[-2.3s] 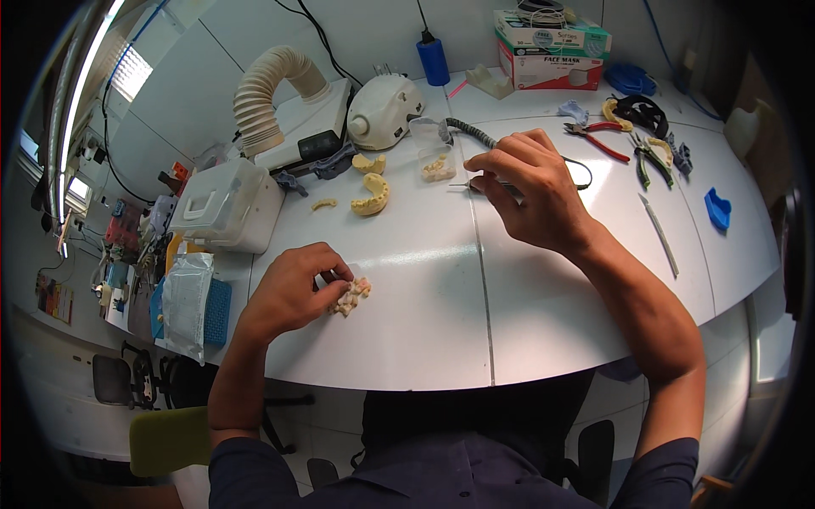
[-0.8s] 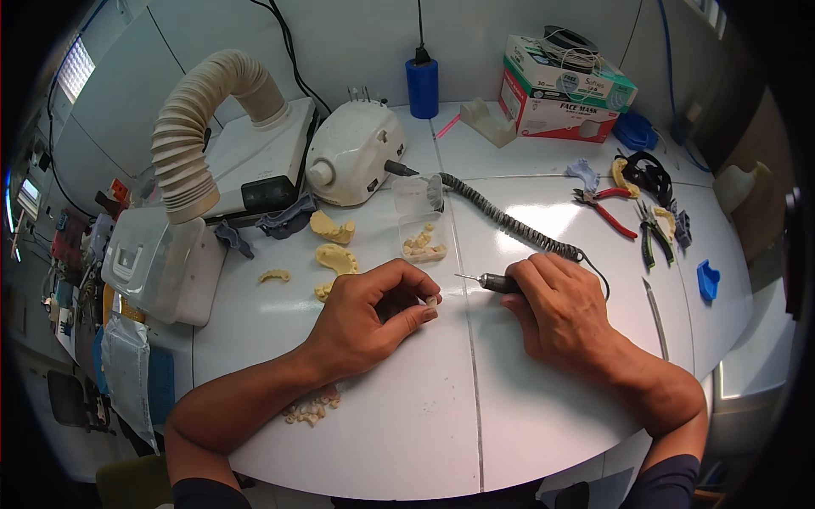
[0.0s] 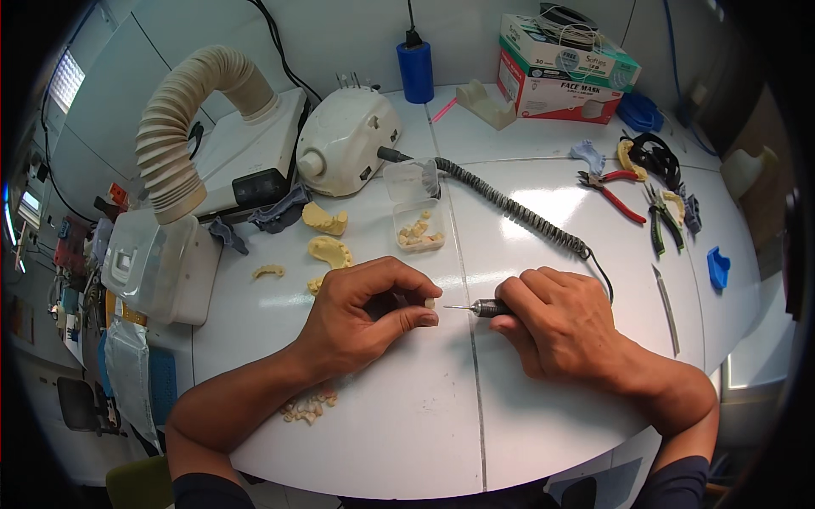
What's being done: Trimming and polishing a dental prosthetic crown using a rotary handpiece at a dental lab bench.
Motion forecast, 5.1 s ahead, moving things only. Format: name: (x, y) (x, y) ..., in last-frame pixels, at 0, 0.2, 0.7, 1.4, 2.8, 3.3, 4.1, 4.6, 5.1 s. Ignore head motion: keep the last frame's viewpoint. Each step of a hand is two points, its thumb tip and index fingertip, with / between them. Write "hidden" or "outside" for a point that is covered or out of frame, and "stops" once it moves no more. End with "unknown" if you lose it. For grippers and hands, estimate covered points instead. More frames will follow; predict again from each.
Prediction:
small ivory dental crown: (430, 303) (429, 305) (435, 313) (439, 319) (419, 284) (421, 287) (426, 291) (427, 296) (430, 308)
left hand: (427, 318)/(428, 298) (426, 319)/(427, 301) (432, 328)/(429, 311) (440, 335)/(431, 315) (412, 291)/(419, 275) (410, 293)/(422, 279) (420, 305)/(432, 281) (421, 308)/(429, 287) (421, 321)/(426, 302)
right hand: (489, 323)/(516, 307) (484, 329)/(515, 309) (485, 340)/(513, 319) (484, 340)/(511, 323) (484, 338)/(513, 318) (485, 338)/(515, 318) unknown

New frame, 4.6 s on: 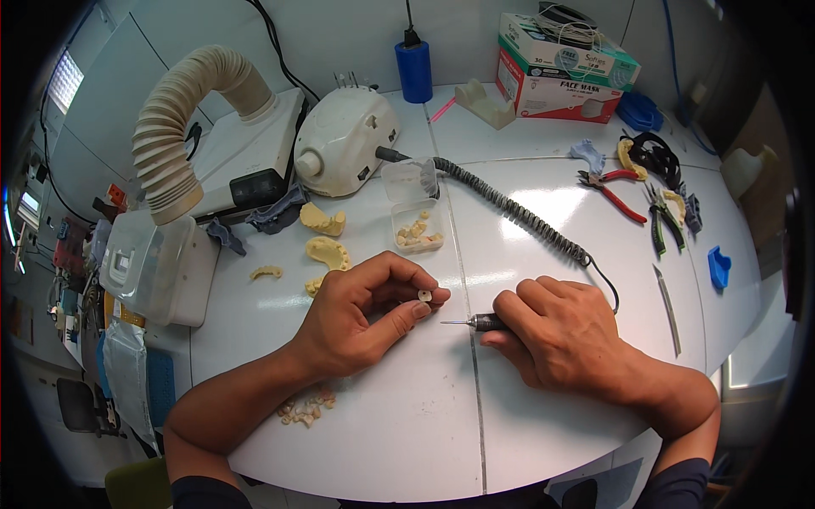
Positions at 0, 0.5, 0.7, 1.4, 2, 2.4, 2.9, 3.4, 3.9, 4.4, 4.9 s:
small ivory dental crown: (425, 296) (429, 309) (433, 315) (437, 322) (441, 322) (442, 320) (434, 317) (429, 303) (421, 301) (418, 299) (428, 312)
left hand: (420, 309)/(428, 287) (420, 322)/(425, 303) (424, 330)/(429, 312) (430, 336)/(435, 318) (436, 335)/(438, 317) (434, 334)/(439, 316) (425, 328)/(432, 313) (418, 316)/(427, 298) (412, 310)/(428, 292) (413, 308)/(414, 293) (420, 324)/(416, 308)

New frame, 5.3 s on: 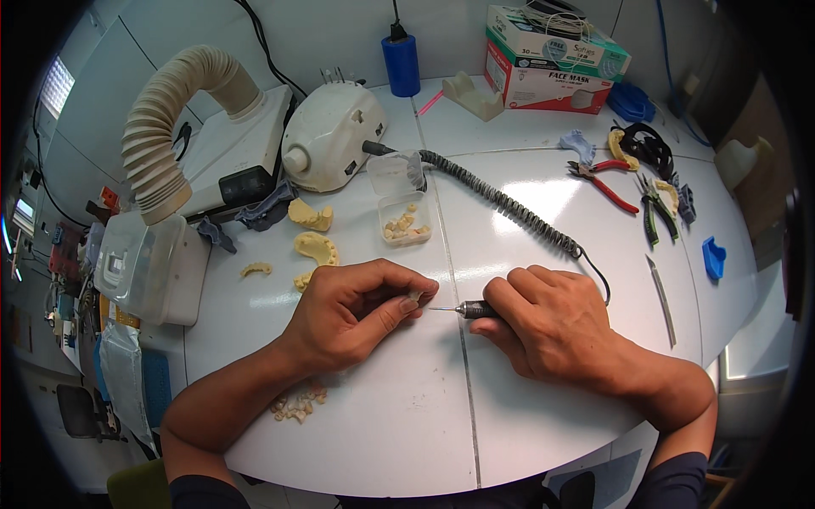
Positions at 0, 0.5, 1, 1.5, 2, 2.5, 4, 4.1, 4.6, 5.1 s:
small ivory dental crown: (416, 295) (423, 307) (425, 308) (427, 312) (429, 312) (427, 311) (426, 312) (426, 313) (426, 314) hidden
left hand: (407, 309)/(423, 285) (412, 320)/(421, 298) (416, 321)/(426, 300) (415, 322)/(426, 305) stops

